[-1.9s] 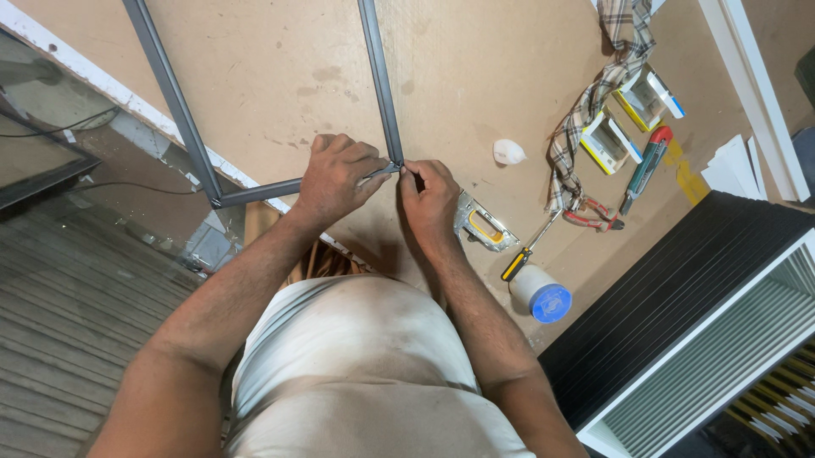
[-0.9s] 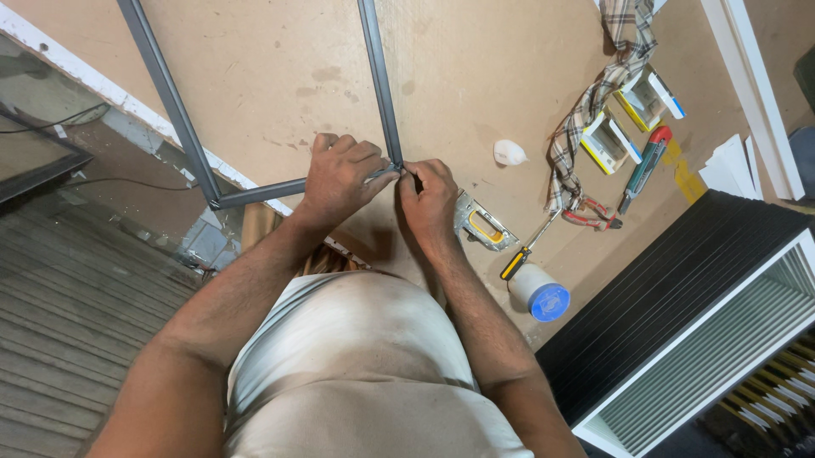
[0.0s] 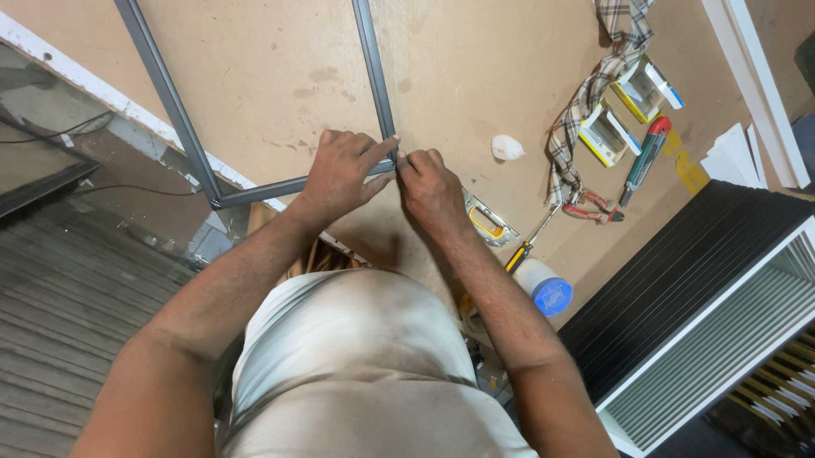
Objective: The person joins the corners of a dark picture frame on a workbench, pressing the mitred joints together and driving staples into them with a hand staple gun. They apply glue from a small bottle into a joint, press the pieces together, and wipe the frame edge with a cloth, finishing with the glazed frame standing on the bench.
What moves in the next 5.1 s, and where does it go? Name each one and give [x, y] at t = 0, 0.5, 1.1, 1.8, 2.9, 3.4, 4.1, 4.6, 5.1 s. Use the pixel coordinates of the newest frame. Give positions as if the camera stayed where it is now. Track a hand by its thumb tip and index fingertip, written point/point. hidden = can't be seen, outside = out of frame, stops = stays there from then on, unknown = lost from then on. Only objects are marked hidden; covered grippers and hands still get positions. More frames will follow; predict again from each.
dark grey picture frame: [273, 89] [272, 87] [268, 80] [266, 60] [286, 4] outside [246, 10] [246, 22] [250, 30]
small white glue bottle: [507, 148] [507, 148] [507, 148] [507, 148] [507, 148] [507, 148] [507, 148] [498, 150] [428, 210]
right hand: [407, 173]/[400, 157] [407, 169]/[402, 162] [433, 201]/[444, 180] [475, 191]/[521, 180] [399, 187]/[403, 182] [405, 181]/[407, 167] [404, 176]/[405, 168] [482, 150]/[515, 143] [416, 209]/[432, 198]

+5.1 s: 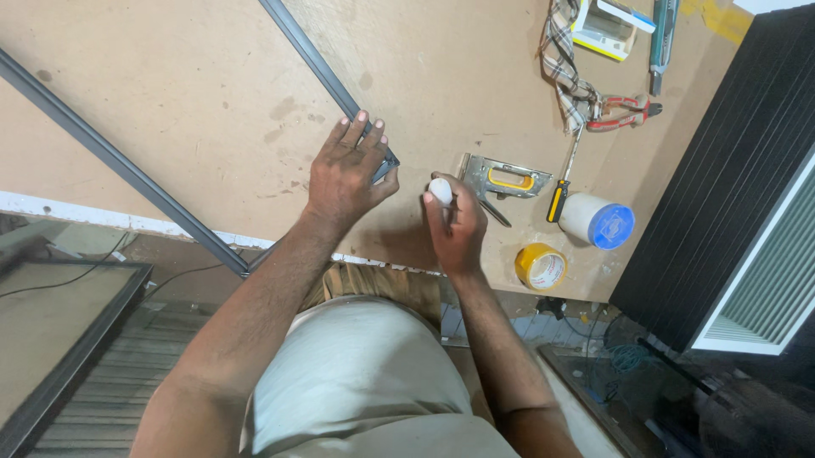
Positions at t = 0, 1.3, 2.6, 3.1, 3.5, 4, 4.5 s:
dark grey picture frame: [194, 95] [191, 39] [173, 24] [167, 40] [164, 40] [183, 69] [191, 80]
small white glue bottle: [441, 191] [445, 123] [445, 123] [445, 123] [444, 121] [445, 129] [445, 129]
left hand: [388, 163]/[384, 144] [375, 168]/[385, 150] [383, 183]/[377, 154] [383, 179]/[380, 150] [381, 180]/[380, 149] [381, 179]/[384, 147] [385, 173]/[385, 146]
right hand: [428, 195]/[440, 177] [406, 170]/[403, 165] [405, 173]/[401, 164] [403, 174]/[406, 164] [429, 130]/[457, 106] [407, 181]/[413, 162] [402, 166]/[399, 164]

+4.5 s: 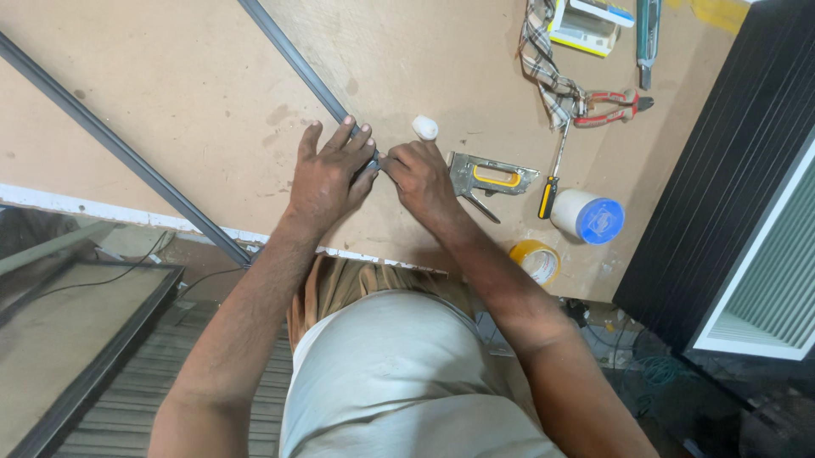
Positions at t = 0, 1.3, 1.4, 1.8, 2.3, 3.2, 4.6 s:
dark grey picture frame: [191, 92] [246, 156] [246, 157] [245, 157] [246, 157] [245, 155] [226, 136]
small white glue bottle: [425, 127] [410, 143] [411, 145] [408, 151] [407, 151] [406, 151] [437, 109]
right hand: [387, 165]/[383, 162] [418, 154]/[413, 130] [416, 155]/[411, 130] [416, 160]/[402, 139] [416, 160]/[402, 138] [416, 160]/[401, 139] [392, 167]/[382, 154]

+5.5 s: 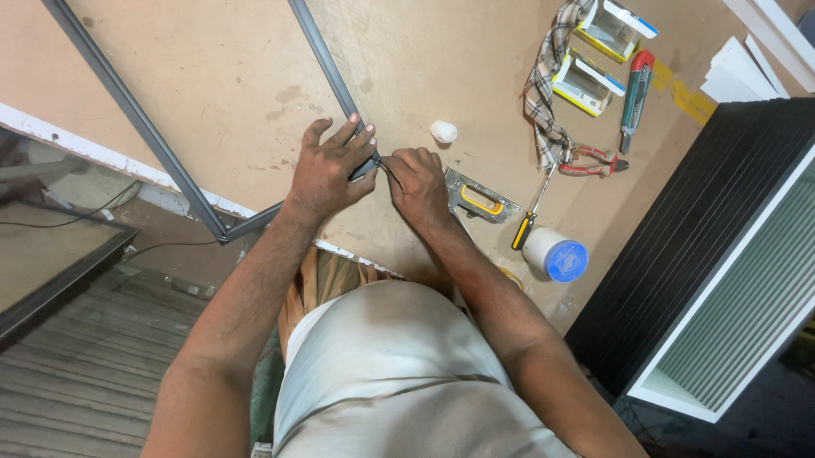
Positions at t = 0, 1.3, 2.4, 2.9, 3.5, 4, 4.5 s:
dark grey picture frame: [227, 92] [224, 91] [229, 96] [223, 94] [223, 92] [218, 84] [212, 71]
left hand: [371, 170]/[373, 146] [362, 165]/[364, 146] [369, 167]/[370, 145] [370, 168]/[372, 144] [370, 167]/[372, 143] [371, 169]/[373, 141] [349, 176]/[309, 122]

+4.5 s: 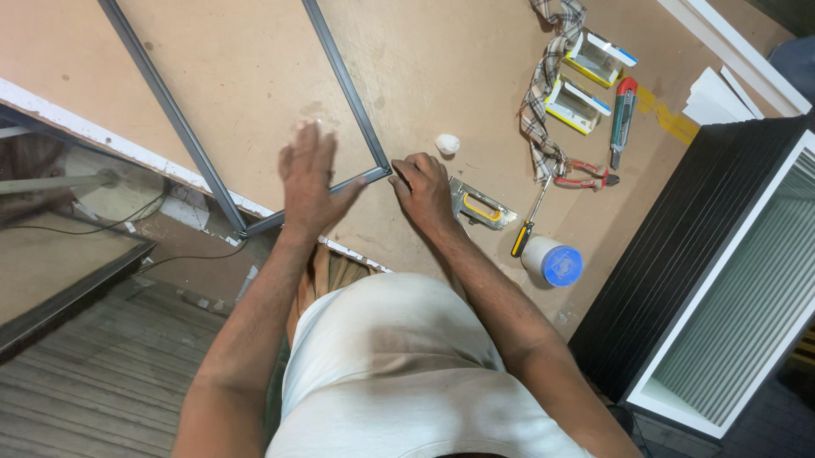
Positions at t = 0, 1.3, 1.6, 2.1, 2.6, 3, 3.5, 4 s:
dark grey picture frame: [252, 87] [237, 58] [249, 22] [245, 12] [250, 14] [244, 18] [216, 31] [216, 29]
left hand: [363, 182]/[330, 133] [360, 203]/[348, 150] [386, 184]/[396, 149] [381, 182]/[391, 153] [379, 184]/[385, 154] [331, 217]/[324, 170] [302, 206]/[298, 201] [324, 192]/[321, 180]
right hand: [387, 178]/[391, 158] [387, 174]/[391, 164] [391, 174]/[393, 166] [392, 176]/[392, 166] [389, 187]/[387, 168] [376, 188]/[384, 164] [381, 181]/[398, 146] [380, 198]/[386, 185]

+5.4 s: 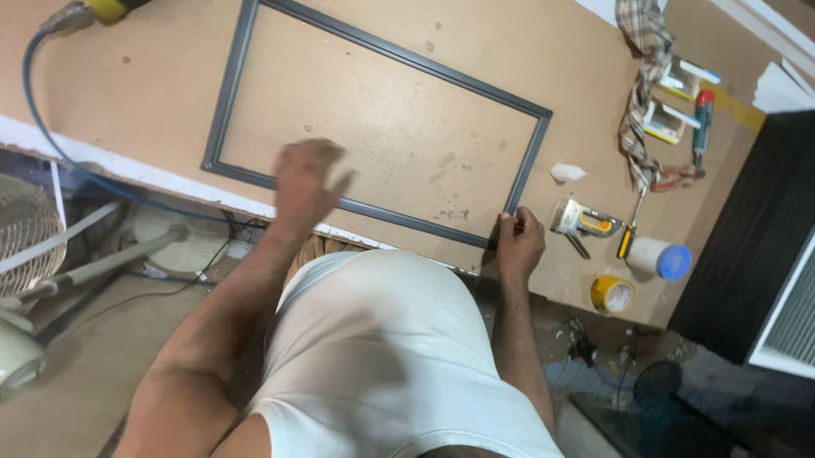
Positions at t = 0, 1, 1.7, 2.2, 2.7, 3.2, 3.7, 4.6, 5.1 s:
dark grey picture frame: [379, 121] [374, 130] [367, 132] [387, 150] [394, 116] [383, 131] [379, 132] [394, 142] [401, 162]
small white glue bottle: [567, 173] [567, 173] [567, 173] [567, 173] [567, 173] [567, 173] [567, 173] [605, 128] [605, 126]
left hand: [349, 176]/[339, 151] [226, 139]/[221, 121] [187, 119]/[178, 95] [178, 80]/[182, 74] [250, 15]/[252, 7] [267, 18]/outside [457, 152]/[448, 102] [527, 162]/[525, 133] [527, 157]/[524, 134]
right hand: [505, 209]/[521, 202] [507, 225]/[519, 211] [523, 232]/[534, 213] [585, 235]/[588, 218] [567, 170]/[573, 154] [524, 166]/[541, 148] [565, 231]/[594, 216] [592, 137]/[621, 115] [573, 225]/[585, 195]

